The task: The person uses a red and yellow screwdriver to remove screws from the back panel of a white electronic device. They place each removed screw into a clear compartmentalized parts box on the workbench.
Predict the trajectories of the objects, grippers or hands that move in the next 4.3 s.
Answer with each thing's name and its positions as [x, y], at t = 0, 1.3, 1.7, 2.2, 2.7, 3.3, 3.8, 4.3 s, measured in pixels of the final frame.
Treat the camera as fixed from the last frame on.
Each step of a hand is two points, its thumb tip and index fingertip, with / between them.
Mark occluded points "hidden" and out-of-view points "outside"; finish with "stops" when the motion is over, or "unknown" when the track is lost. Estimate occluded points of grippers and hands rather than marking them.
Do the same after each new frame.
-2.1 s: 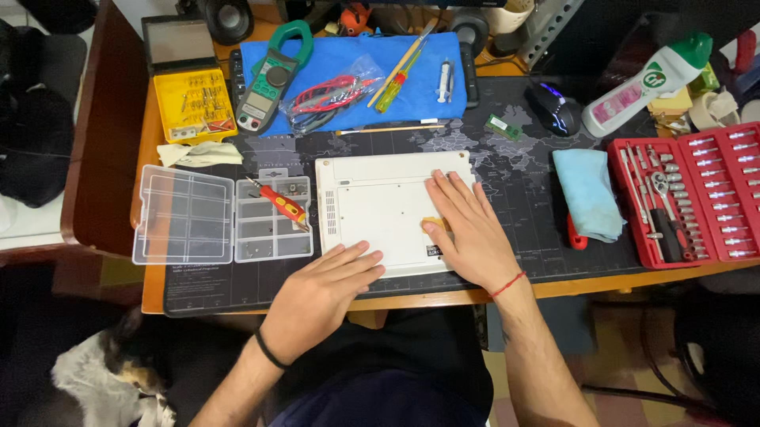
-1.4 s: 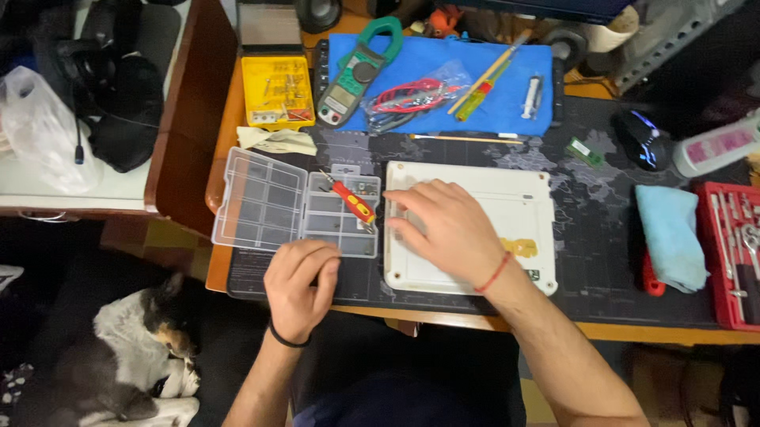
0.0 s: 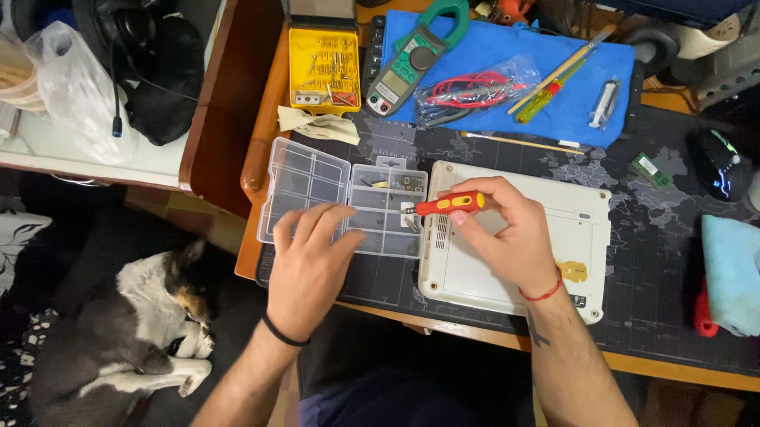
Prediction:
red and yellow screwdriver: [451, 204] [566, 170] [618, 175] [625, 179] [610, 197] stops
left hand: [354, 235]/[357, 239] [457, 215]/[457, 223] [527, 233]/[528, 235] [551, 251]/[549, 254] [517, 234]/[516, 236] [512, 239]/[514, 241] [515, 238]/[509, 243] [501, 236]/[509, 241]
right hand: [452, 213]/[454, 188] [580, 174]/[586, 153] [630, 174]/[630, 155] [643, 173]/[637, 161] [624, 193]/[621, 176] stops

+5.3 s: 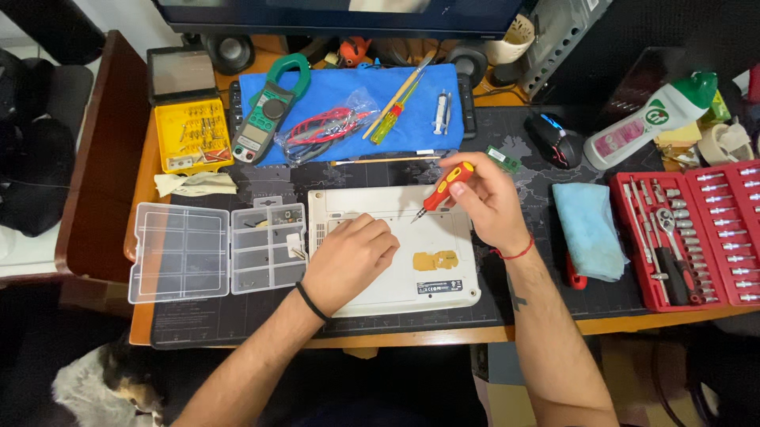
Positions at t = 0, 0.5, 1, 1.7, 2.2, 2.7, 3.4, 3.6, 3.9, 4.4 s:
red and yellow screwdriver: [445, 187] [440, 191] [432, 195] [432, 198] [432, 199] [431, 200] [412, 211] [409, 216] [408, 217] [406, 225]
left hand: [390, 244]/[387, 252] [383, 245]/[390, 246] [385, 249]/[388, 249] [384, 245]/[388, 248] [385, 245]/[387, 249] [385, 244]/[386, 248] [374, 250]/[379, 240] [377, 251]/[380, 244] [376, 251]/[380, 242] [385, 250]/[385, 242]
right hand: [454, 183]/[444, 163] [443, 190]/[440, 154] [429, 203]/[432, 159] [426, 208]/[427, 168] [426, 208]/[426, 168] [425, 209]/[425, 169] [411, 218]/[410, 174] [405, 225]/[403, 185] [404, 226]/[402, 190] [403, 235]/[401, 203]

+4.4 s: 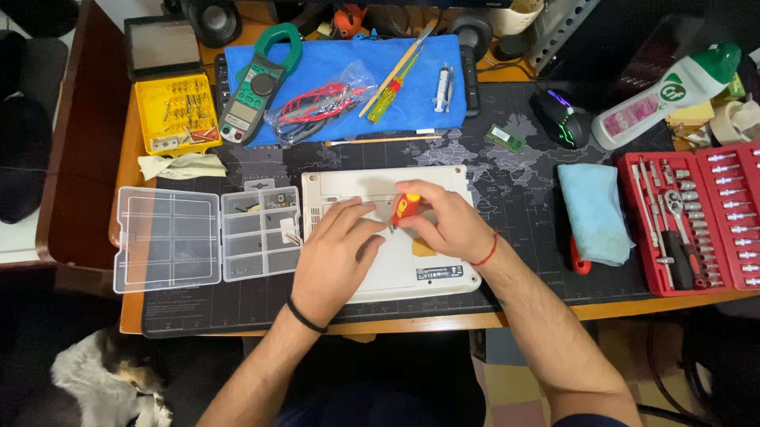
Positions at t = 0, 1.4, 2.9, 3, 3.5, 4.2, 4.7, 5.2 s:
red and yellow screwdriver: [405, 209] [399, 216] [398, 221] [394, 224] [403, 223] [408, 216] [401, 223] [397, 223]
right hand: [402, 219]/[400, 186] [392, 224]/[394, 201] [397, 223]/[390, 215] [387, 233]/[389, 217] [398, 229]/[403, 210] [397, 229]/[408, 208] [400, 222]/[394, 214] [391, 228]/[391, 216]

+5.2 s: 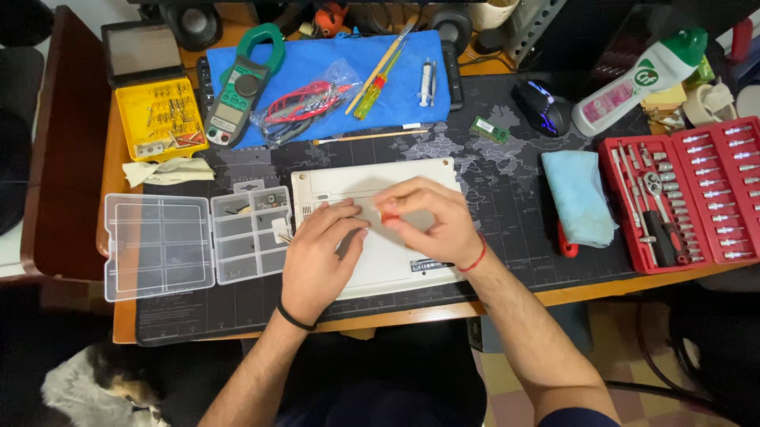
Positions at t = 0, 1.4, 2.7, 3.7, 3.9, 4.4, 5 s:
right hand: [383, 220]/[382, 208] [387, 213]/[384, 206] [395, 216]/[399, 197] [393, 218]/[397, 207] [380, 231]/[392, 217] [388, 227]/[401, 203] [384, 221]/[393, 202]

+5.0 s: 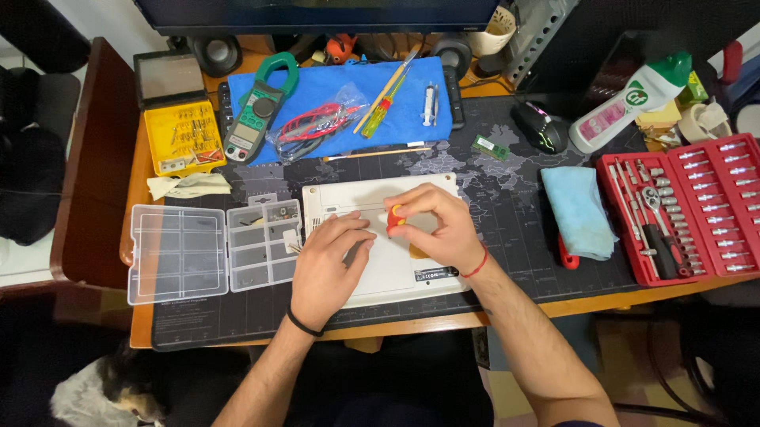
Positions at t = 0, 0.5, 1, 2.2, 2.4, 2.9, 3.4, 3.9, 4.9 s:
red and yellow screwdriver: [394, 217] [394, 221] [389, 225] [425, 196] [422, 197] [425, 194] [350, 218] [360, 218] [379, 203]
left hand: [370, 242]/[373, 239] [370, 242]/[373, 239] [370, 242]/[371, 240] [384, 253]/[388, 238] [385, 254]/[388, 243] [371, 250]/[376, 245] [244, 256]/[251, 253] [256, 270]/[251, 273] [291, 253]/[293, 255]
right hand: [389, 230]/[397, 213] [399, 220]/[390, 204] [383, 235]/[383, 219] [418, 201]/[436, 176] [412, 203]/[430, 177] [415, 199]/[433, 163] [342, 227]/[349, 195] [359, 225]/[372, 194] [377, 210]/[393, 185]

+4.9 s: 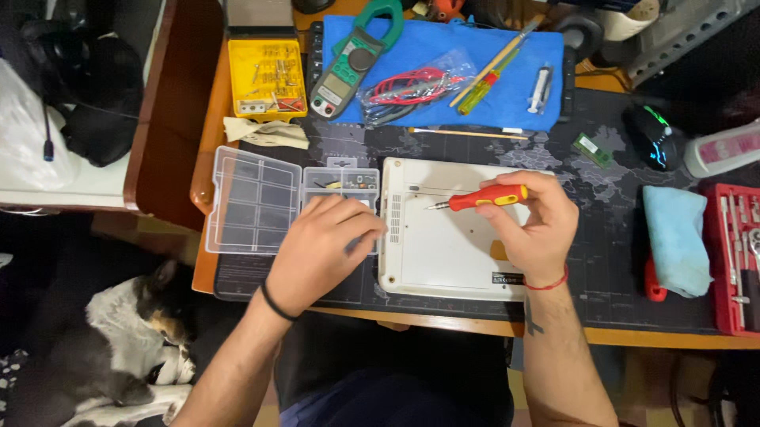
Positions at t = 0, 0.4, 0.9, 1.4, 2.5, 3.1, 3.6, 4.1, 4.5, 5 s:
red and yellow screwdriver: [483, 197] [485, 187] [491, 190] [491, 192] [490, 193] [491, 183] [445, 200] [442, 205] [439, 205] [435, 208]
left hand: [375, 231]/[380, 233] [398, 214]/[407, 219] [404, 218]/[402, 226] [403, 219]/[396, 228] [401, 221]/[396, 227] [396, 213]/[392, 217] [399, 193]/[405, 185] [400, 196]/[405, 185] [397, 198]/[403, 191] [404, 223]/[404, 222]
right hand: [480, 204]/[504, 180] [477, 191]/[494, 166] [486, 197]/[502, 171] [483, 200]/[501, 176] [483, 202]/[499, 178] [486, 188]/[504, 138] [440, 213]/[448, 167] [439, 214]/[448, 180] [435, 217]/[442, 183] [429, 217]/[439, 185]

